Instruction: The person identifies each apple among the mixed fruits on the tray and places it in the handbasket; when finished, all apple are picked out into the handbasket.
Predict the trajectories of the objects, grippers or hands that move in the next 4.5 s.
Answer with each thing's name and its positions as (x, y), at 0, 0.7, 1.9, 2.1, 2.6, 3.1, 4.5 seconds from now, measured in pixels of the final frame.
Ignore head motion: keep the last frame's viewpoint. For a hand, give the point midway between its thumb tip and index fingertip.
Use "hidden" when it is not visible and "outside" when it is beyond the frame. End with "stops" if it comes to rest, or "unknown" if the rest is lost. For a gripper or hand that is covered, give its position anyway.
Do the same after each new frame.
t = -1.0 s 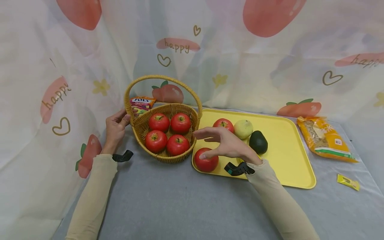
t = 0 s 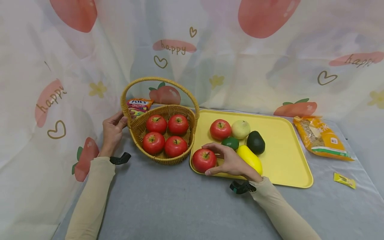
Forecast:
red apple: (204, 161) (204, 152) (161, 134) (156, 131) (150, 121) (144, 122) (140, 126)
right hand: (211, 159) (212, 150) (170, 131) (163, 128) (156, 119) (150, 119) (148, 123)

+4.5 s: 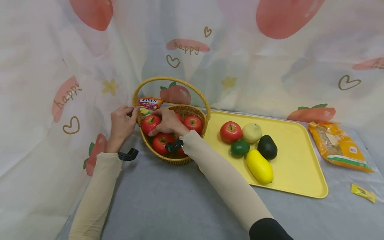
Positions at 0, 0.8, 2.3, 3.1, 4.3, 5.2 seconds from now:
red apple: (230, 132) (230, 132) (230, 132) (230, 132) (231, 130) (232, 124)
right hand: (158, 123) (157, 126) (179, 126) (237, 123) (234, 129) (236, 122)

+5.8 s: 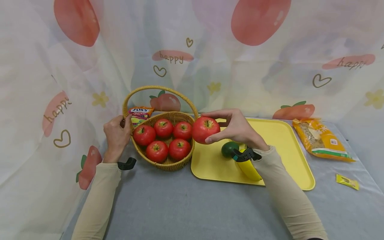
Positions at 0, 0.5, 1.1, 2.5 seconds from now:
red apple: (206, 130) (192, 134) (172, 135) (166, 130)
right hand: (212, 127) (196, 131) (176, 133) (169, 128)

